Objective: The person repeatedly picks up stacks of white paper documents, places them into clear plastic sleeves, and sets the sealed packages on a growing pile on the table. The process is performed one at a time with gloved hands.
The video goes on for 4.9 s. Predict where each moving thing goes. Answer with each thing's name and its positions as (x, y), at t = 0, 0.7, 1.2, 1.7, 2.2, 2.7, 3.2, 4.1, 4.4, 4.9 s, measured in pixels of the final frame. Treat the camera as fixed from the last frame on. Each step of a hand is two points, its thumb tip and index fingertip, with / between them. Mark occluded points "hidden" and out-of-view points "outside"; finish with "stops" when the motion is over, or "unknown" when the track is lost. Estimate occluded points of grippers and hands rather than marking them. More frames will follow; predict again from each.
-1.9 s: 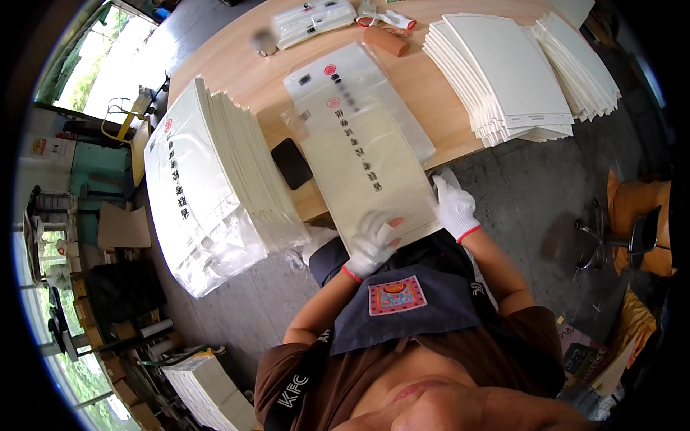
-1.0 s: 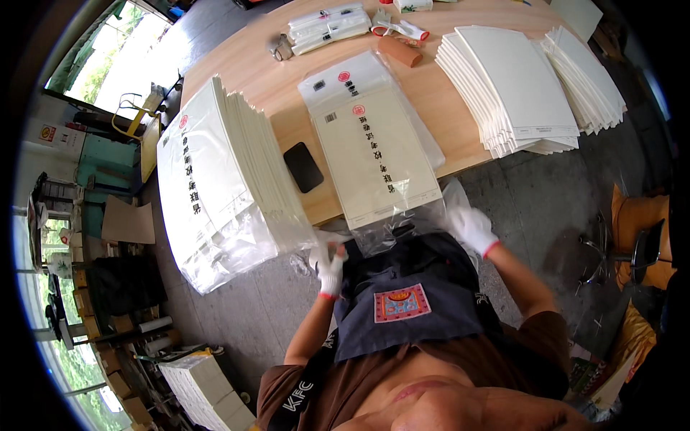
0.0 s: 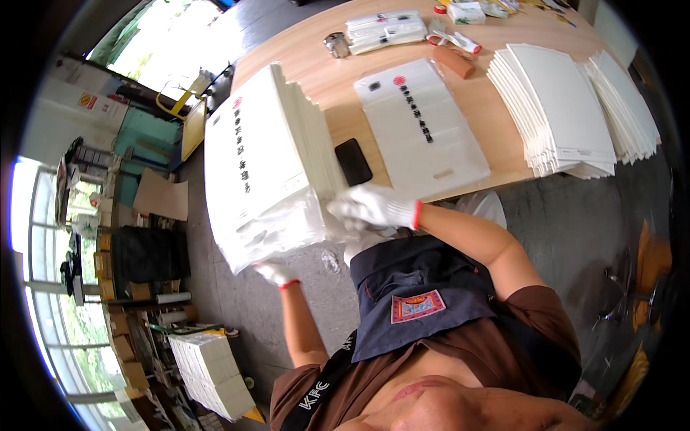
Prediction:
clear printed plastic sleeve: (420, 124) (420, 124) (434, 132) (457, 153) (431, 133) (427, 135) (432, 157) (379, 165) (371, 165) (423, 125)
stack of white paper sheets: (563, 102) (563, 102) (563, 102) (563, 102) (572, 107) (518, 163) (489, 137) (419, 167) (410, 172) (429, 136)
left hand: (259, 254)/(261, 244) (432, 163)/(430, 164) (411, 109)/(413, 105) (497, 220)/(507, 215) (489, 167)/(493, 156) (481, 168)/(483, 156) (417, 113)/(428, 100) (367, 147)/(372, 127) (422, 216)/(428, 201) (496, 201)/(508, 199)
right hand: (336, 208)/(347, 216) (448, 199)/(444, 209) (477, 178)/(478, 181) (454, 186)/(459, 186) (560, 156)/(567, 152) (555, 194)/(550, 184) (517, 210)/(524, 205) (479, 206)/(486, 199) (468, 197)/(475, 193) (455, 188)/(452, 177)

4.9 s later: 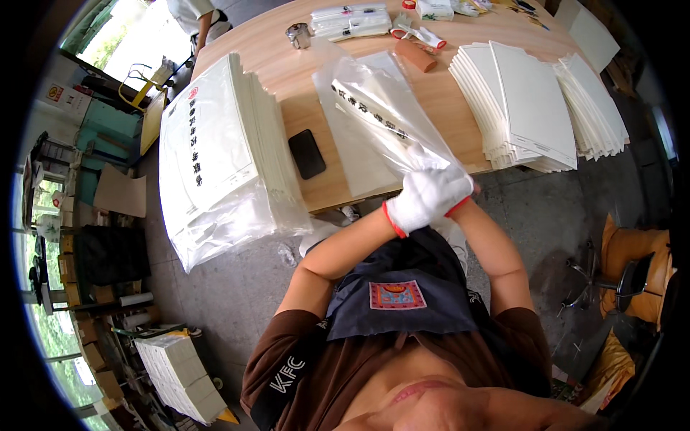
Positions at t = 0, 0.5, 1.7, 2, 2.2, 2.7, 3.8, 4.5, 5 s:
clear printed plastic sleeve: (377, 116) (377, 162) (388, 193) (374, 156) (372, 155) (384, 160) (195, 148) stops
stack of white paper sheets: (383, 127) (380, 180) (388, 192) (375, 151) (372, 150) (383, 154) (194, 148) stops
left hand: (450, 192)/(462, 190) (398, 225)/(403, 222) (334, 247)/(328, 252) (338, 235)/(342, 231) (389, 222)/(396, 223) (346, 218)/(342, 218) (174, 220)/(172, 207) (389, 178)/(386, 172) (383, 156)/(386, 157)
right hand: (409, 180)/(406, 169) (425, 218)/(423, 192) (427, 208)/(420, 203) (411, 168)/(406, 166) (402, 171)/(408, 170) (441, 230)/(441, 236) (243, 160)/(245, 116) (399, 230)/(397, 225) (402, 202)/(395, 204)

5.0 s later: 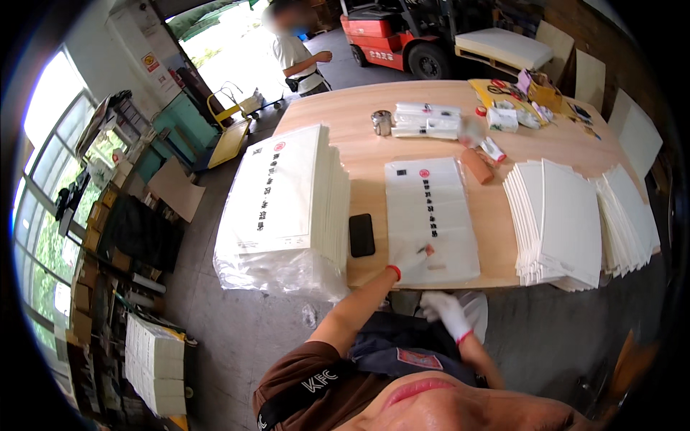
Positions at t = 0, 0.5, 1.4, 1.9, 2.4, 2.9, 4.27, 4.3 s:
clear printed plastic sleeve: (431, 218) (438, 217) (446, 227) (461, 225) (449, 249) (427, 247) (423, 288) (424, 287)
stack of white paper sheets: (569, 221) (569, 221) (569, 221) (544, 256) (520, 266) (471, 290) (423, 287) (425, 286)
left hand: (431, 254)/(433, 255) (421, 211)/(423, 207) (454, 259)/(459, 255) (500, 253)/(502, 258) (484, 321)/(496, 287) (447, 286)/(462, 269) (367, 347)/(365, 345) (370, 340)/(368, 338)
right hand: (435, 298)/(428, 299) (465, 268)/(468, 271) (518, 262)/(529, 253) (498, 294)/(505, 285) (496, 299)/(507, 285) (480, 315)/(488, 312) (450, 369)/(458, 372) (449, 362)/(458, 365)

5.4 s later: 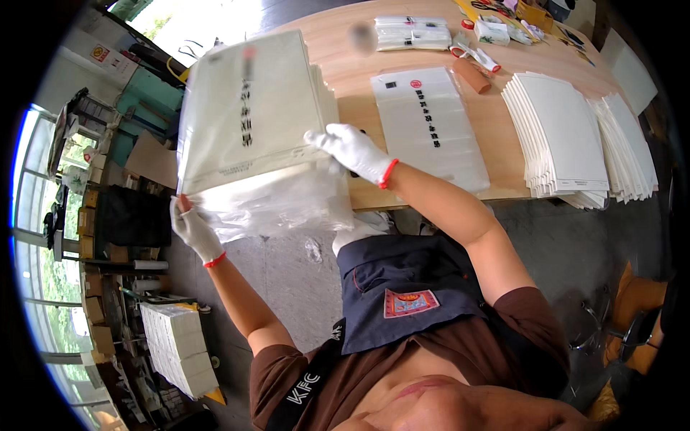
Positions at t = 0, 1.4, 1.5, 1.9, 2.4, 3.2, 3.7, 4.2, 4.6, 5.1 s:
clear printed plastic sleeve: (250, 113) (274, 107) stops
stack of white paper sheets: (250, 110) (274, 107) stops
clear printed plastic sleeve: (429, 129) (445, 134) (446, 127) (448, 139) (458, 151) (436, 168) (402, 165) (436, 162) (440, 146) (433, 169)
stack of white paper sheets: (563, 129) (563, 129) (563, 129) (563, 129) (571, 142) (515, 181) (466, 224) (457, 199) (446, 155) (437, 192)
left hand: (188, 201)/(190, 193) (444, 134)/(452, 126) (467, 154)/(478, 149) (467, 187)/(475, 181) (517, 176)/(520, 174) (474, 165)/(474, 146) (431, 216)/(435, 210) (443, 247)/(461, 242) (489, 218)/(503, 214) (402, 191)/(398, 187)
right hand: (312, 143)/(326, 150) (469, 172)/(468, 179) (460, 165)/(459, 168) (484, 193)/(484, 185) (556, 186)/(562, 188) (513, 225)/(520, 216) (492, 245)/(500, 243) (483, 224)/(475, 228) (463, 213)/(455, 201) (479, 181)/(483, 179)

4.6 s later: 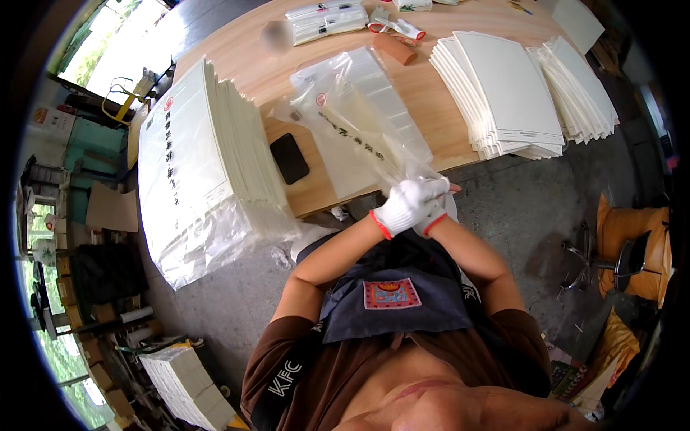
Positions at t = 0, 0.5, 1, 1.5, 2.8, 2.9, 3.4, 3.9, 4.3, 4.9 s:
clear printed plastic sleeve: (361, 135) (365, 157) (382, 185) (377, 181) (176, 150) stops
stack of white paper sheets: (372, 140) (376, 178) (382, 199) (377, 181) (176, 150) stops
clear printed plastic sleeve: (350, 81) (350, 81) (350, 81) (350, 81) (350, 81) (350, 81) (350, 81) (386, 114) (418, 122) (519, 140)
left hand: (433, 196)/(448, 188) (339, 187)/(334, 184) (331, 234)/(324, 237) (351, 264)/(348, 263) (168, 265)/(169, 257) (216, 254)/(224, 249) (376, 157)/(375, 156) (358, 137)/(360, 141) (339, 108)/(341, 98) (428, 193)/(433, 189)
right hand: (404, 195)/(394, 185) (418, 155)/(422, 152) (435, 234)/(446, 228) (429, 260)/(434, 257) (236, 201)/(261, 196) (277, 234)/(292, 224) (378, 235)/(381, 240) (364, 129)/(369, 127) (406, 163)/(416, 165) (390, 163)/(394, 159)

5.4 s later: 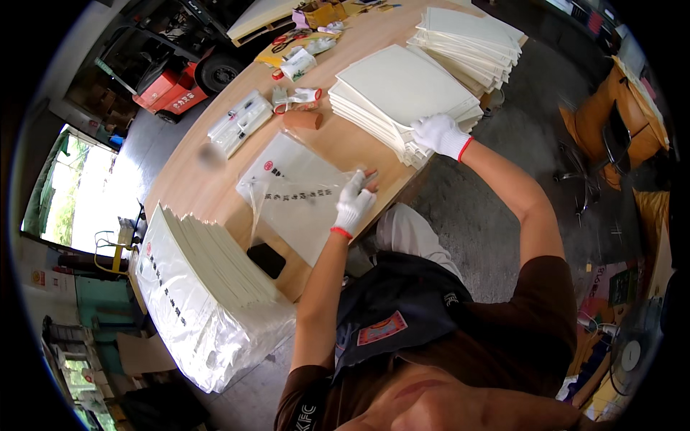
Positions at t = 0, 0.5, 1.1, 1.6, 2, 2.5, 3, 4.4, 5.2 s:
clear printed plastic sleeve: (300, 194) (298, 198) (264, 221) (272, 220) (289, 242) (331, 261) (319, 227) (152, 322) (162, 286)
stack of white paper sheets: (408, 88) (384, 175) (337, 200) (325, 215) (314, 239) (338, 257) (323, 221) (155, 316) (162, 286)
left hand: (374, 186)/(374, 173) (351, 204)/(349, 191) (251, 205)/(266, 179) (356, 248)/(362, 233) (355, 259)/(354, 253) (367, 339)/(362, 346) (331, 313)/(330, 316) (197, 377)/(188, 368) (339, 226)/(331, 226)
right hand: (415, 133)/(422, 130) (425, 173)/(410, 176) (404, 214)/(404, 198) (350, 227)/(342, 219) (373, 263)/(365, 248) (432, 281)/(441, 278) (417, 244)/(423, 247) (191, 302)/(170, 264) (313, 336)/(310, 330)

